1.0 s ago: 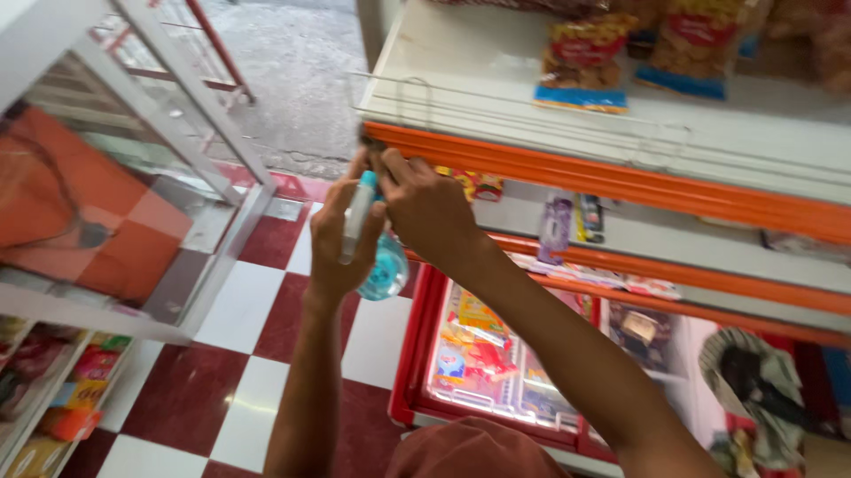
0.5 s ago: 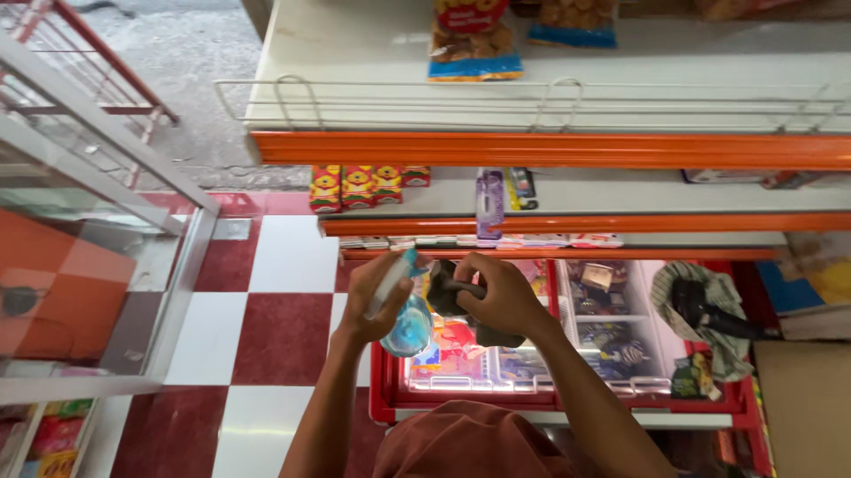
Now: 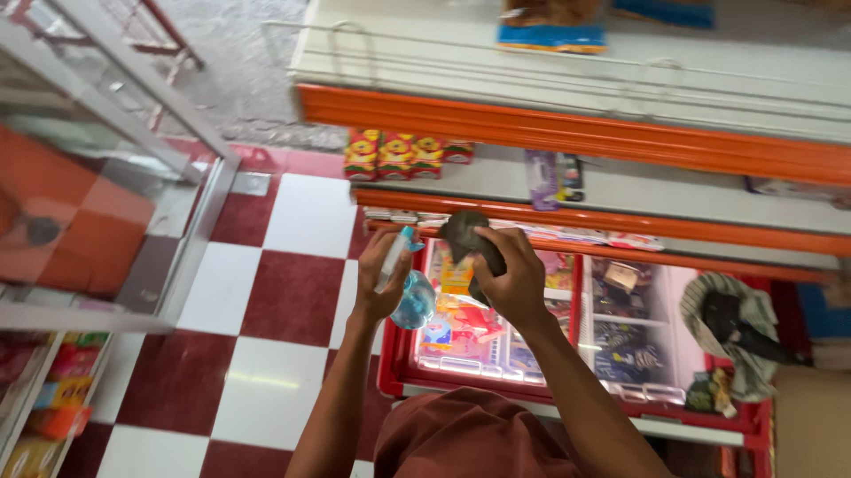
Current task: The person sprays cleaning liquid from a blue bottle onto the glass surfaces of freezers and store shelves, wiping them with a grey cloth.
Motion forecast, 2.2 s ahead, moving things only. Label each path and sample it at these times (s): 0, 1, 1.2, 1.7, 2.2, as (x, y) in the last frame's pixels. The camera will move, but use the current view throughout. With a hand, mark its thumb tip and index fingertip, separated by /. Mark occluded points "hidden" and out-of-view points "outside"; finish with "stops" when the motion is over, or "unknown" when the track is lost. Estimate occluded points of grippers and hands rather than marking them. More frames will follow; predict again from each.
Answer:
blue spray bottle: (408, 287) (378, 276) (369, 269) (349, 265) (355, 272)
dark grey cloth: (471, 246) (440, 221) (430, 215) (372, 209) (363, 207)
left hand: (410, 249)/(416, 239) (386, 223)/(388, 230) (377, 224)/(380, 229) (338, 229)/(339, 204) (342, 230)/(353, 219)
right hand: (479, 256)/(481, 231) (452, 223)/(447, 207) (434, 224)/(429, 206) (388, 227)/(375, 203) (375, 230)/(354, 199)

